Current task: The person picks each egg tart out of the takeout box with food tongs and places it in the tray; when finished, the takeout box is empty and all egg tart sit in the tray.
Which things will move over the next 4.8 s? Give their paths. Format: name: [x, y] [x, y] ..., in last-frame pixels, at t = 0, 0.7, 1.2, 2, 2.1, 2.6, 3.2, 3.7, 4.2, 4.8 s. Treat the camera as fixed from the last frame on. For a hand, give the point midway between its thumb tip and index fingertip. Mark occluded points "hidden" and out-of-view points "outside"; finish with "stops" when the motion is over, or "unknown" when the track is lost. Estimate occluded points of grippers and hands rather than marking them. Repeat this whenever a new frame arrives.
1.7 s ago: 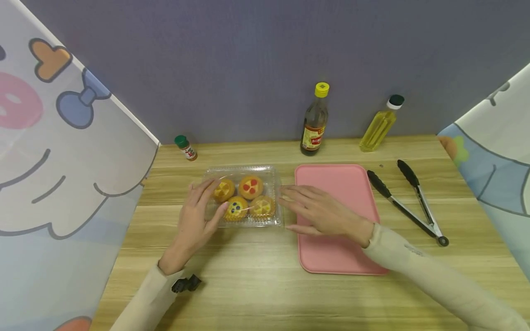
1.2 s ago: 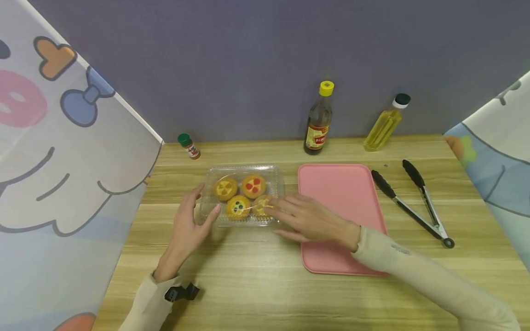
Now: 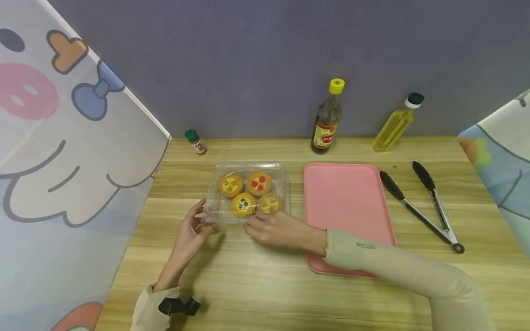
right hand: [249, 231] [247, 230] [242, 228] [235, 229] [234, 229] [228, 227] [225, 227] [223, 228] [222, 227] [218, 225]

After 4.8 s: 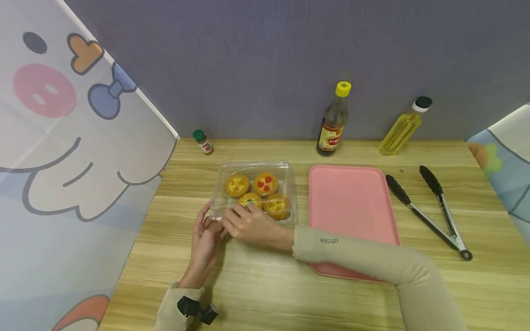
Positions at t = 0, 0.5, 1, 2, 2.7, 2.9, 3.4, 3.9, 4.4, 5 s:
clear plastic takeout box: [254, 192] [253, 191] [253, 191] [252, 191] [251, 189] [251, 189] [251, 187] [252, 183] [252, 180] [254, 176]
right hand: [223, 223] [222, 221] [222, 222] [221, 222] [222, 190] [230, 183] [263, 157] [278, 143] [290, 132] [292, 142]

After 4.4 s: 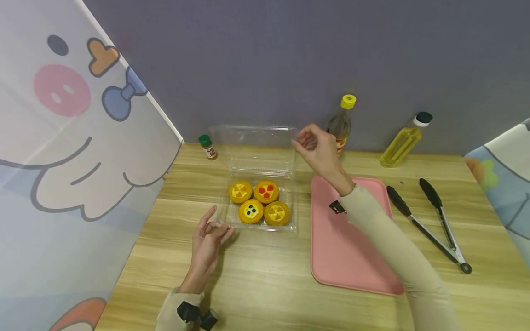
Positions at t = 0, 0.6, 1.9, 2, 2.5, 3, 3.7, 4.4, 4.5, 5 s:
left hand: [216, 219] [216, 219] [212, 215] [212, 217] [210, 222] [209, 222] [210, 216] [213, 204] stops
right hand: [296, 139] [297, 150] [296, 158] [296, 160] [297, 164] [300, 169] [327, 185] [371, 200] [379, 201] [418, 212]

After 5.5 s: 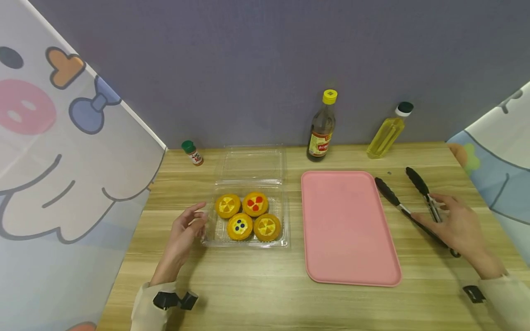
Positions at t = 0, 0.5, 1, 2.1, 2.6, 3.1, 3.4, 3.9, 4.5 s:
black-tipped metal food tongs: [422, 213] [422, 213] [420, 212] [392, 202] [369, 201] [350, 203] [337, 207] [317, 211] [296, 216]
right hand: [430, 209] [428, 206] [427, 206] [392, 203] [369, 203] [349, 207] [335, 209] [312, 215] [287, 223]

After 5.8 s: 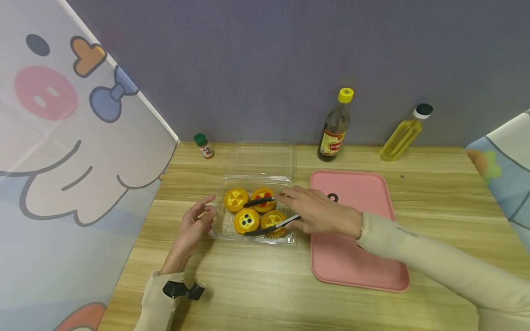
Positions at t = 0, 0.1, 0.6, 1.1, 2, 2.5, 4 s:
black-tipped metal food tongs: [286, 209] [286, 209] [285, 209] [284, 211] [286, 209] [299, 206] [361, 191]
egg tart with blueberries: [247, 221] [247, 221] [246, 221] [245, 222] [243, 216] [252, 209] [310, 179]
right hand: [280, 215] [279, 215] [277, 217] [276, 218] [278, 214] [291, 210] [356, 194]

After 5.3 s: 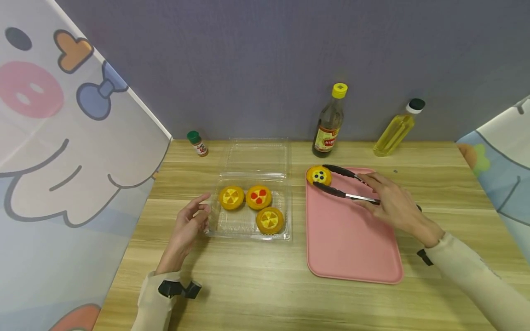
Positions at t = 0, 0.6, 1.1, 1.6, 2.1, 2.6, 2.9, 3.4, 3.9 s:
black-tipped metal food tongs: [362, 189] [363, 188] [356, 186] [339, 188] [321, 190] [302, 192] [292, 194] [279, 195] [269, 194]
right hand: [360, 190] [362, 189] [353, 187] [336, 190] [317, 195] [294, 196] [283, 198] [268, 200] [262, 199]

